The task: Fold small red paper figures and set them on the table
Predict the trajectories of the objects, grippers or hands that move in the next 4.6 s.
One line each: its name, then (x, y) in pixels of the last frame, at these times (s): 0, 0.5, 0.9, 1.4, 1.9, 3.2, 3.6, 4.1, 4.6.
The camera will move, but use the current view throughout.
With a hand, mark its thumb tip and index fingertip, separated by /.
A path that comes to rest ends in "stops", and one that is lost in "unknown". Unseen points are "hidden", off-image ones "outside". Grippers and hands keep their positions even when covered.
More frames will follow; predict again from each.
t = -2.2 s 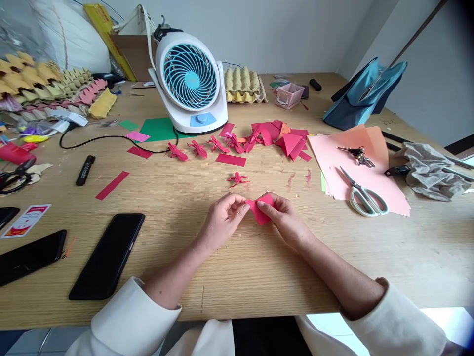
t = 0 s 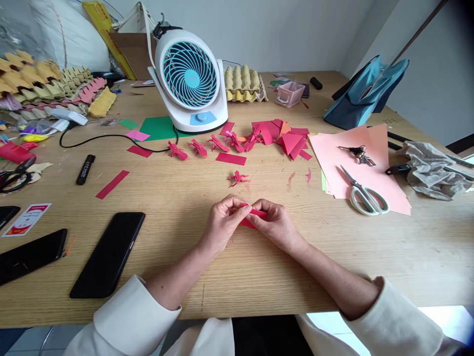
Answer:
small folded red paper: (251, 216) (252, 210) (253, 206) (260, 211) (261, 225) (263, 222) stops
left hand: (252, 206)/(248, 212) (250, 203)/(246, 207) (248, 205)/(248, 200) (249, 213)/(254, 217) (252, 230)/(253, 235) (253, 228)/(259, 230) (251, 229)/(259, 234) (247, 242)/(262, 235) (250, 245)/(261, 235)
right hand: (243, 217)/(251, 218) (247, 213)/(254, 215) (251, 210)/(258, 214) (263, 212)/(263, 214) (270, 235)/(268, 235) (276, 228)/(269, 232) (277, 242)/(262, 237) (280, 241)/(268, 238) (282, 245)/(274, 242)

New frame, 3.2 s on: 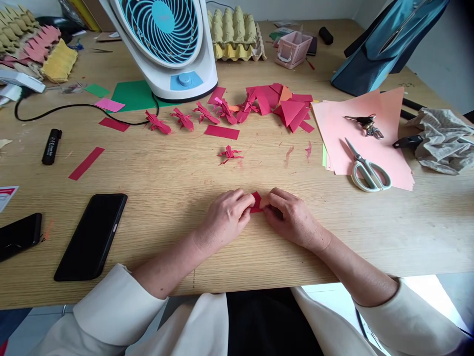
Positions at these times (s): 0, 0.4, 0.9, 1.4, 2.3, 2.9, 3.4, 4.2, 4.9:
small folded red paper: (256, 202) (256, 202) (252, 200) (252, 201) (254, 207) (248, 205) (243, 210) stops
left hand: (245, 208)/(251, 210) (243, 209)/(251, 214) (238, 223)/(254, 214) (242, 225)/(253, 214) (242, 232)/(251, 217) (242, 217)/(244, 216) (235, 221)/(242, 219) (235, 216)/(239, 219) (228, 228)/(241, 220)
right hand: (269, 207)/(262, 212) (270, 221)/(254, 216) (273, 221)/(261, 218) (275, 225)/(267, 221) (264, 207)/(260, 205) (264, 215)/(252, 210) (250, 218)/(249, 219) (248, 214)/(246, 216) (249, 211)/(244, 216)

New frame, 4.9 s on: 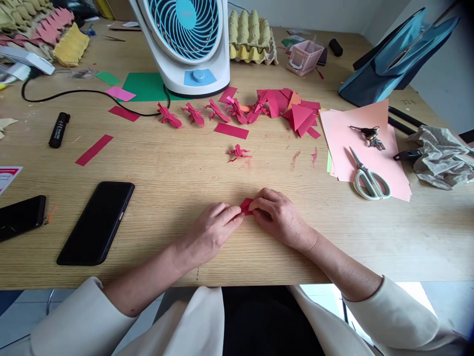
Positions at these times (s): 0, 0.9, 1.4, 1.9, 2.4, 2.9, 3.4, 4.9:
small folded red paper: (247, 206) (251, 205) (250, 204) (250, 205) (252, 205) (252, 204) (252, 205) (249, 180)
left hand: (234, 224)/(246, 217) (239, 238)/(248, 217) (242, 245)/(248, 216) (241, 246)/(243, 212) (242, 246)/(241, 212) (239, 246)/(241, 210) (239, 215)/(241, 207) (257, 179)/(250, 178)
right hand: (255, 209)/(250, 214) (258, 226)/(249, 218) (249, 224)/(247, 203) (250, 229)/(248, 207) (252, 233)/(243, 210) (248, 231)/(244, 206) (250, 232)/(250, 203) (249, 181)/(257, 189)

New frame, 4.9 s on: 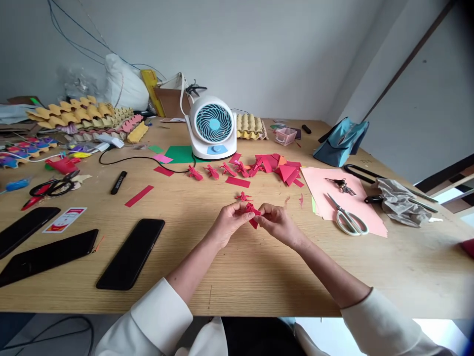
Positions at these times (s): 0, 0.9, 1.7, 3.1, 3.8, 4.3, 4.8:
small folded red paper: (253, 215) (246, 215) (245, 221) (246, 215) stops
left hand: (258, 213)/(253, 213) (249, 211)/(245, 217) (253, 217)/(248, 223) (251, 214)/(247, 219) (250, 212)/(245, 218) (254, 217)/(251, 222) (252, 215)/(247, 220)
right hand: (253, 215)/(259, 222) (246, 226)/(248, 239) (245, 228)/(252, 236) (245, 226)/(253, 233) (245, 227)/(252, 233) (245, 226)/(255, 234) (244, 226)/(256, 235)

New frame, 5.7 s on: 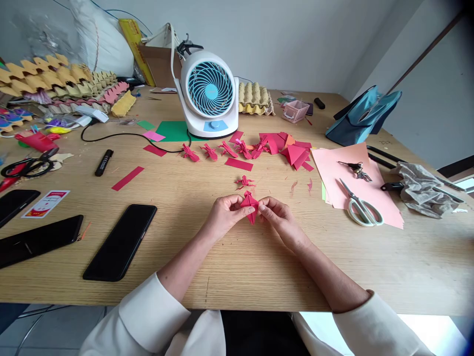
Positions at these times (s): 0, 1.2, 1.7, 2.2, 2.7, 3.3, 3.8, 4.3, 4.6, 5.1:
small folded red paper: (250, 207) (254, 208) (252, 212) (252, 217) (250, 216) (246, 220) (247, 217) (250, 214) (251, 210) (252, 208)
left hand: (258, 209)/(250, 211) (251, 207)/(252, 206) (246, 213)/(259, 190) (255, 207)/(249, 209) (254, 209)/(252, 211) (256, 213)/(250, 212) (255, 216)/(256, 212) (258, 221)/(256, 211) (253, 214)/(255, 210) (249, 212)/(254, 209)
right hand: (258, 205)/(258, 213) (257, 208)/(257, 209) (259, 207)/(259, 205) (259, 208)/(257, 212) (257, 215)/(259, 213) (259, 219)/(249, 216) (261, 218)/(256, 218) (260, 216)/(259, 216) stops

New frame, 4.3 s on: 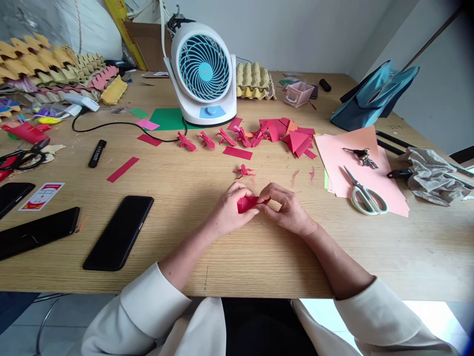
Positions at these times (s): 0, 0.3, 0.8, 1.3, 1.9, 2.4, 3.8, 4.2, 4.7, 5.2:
left hand: (257, 210)/(255, 201) (252, 203)/(254, 199) (248, 201)/(253, 198) (249, 202)/(256, 194) (250, 202)/(255, 200) (250, 202)/(253, 201) (255, 202)/(255, 203) (257, 202)/(255, 204) (253, 195)/(250, 193) (256, 194)/(251, 193)
right hand: (259, 205)/(258, 205) (259, 202)/(256, 200) (258, 202)/(255, 198) (263, 191)/(261, 194) (263, 201)/(263, 205) (270, 201)/(264, 202) (263, 193)/(262, 198) (259, 198)/(260, 200) (256, 200)/(257, 195) (251, 204)/(254, 197)

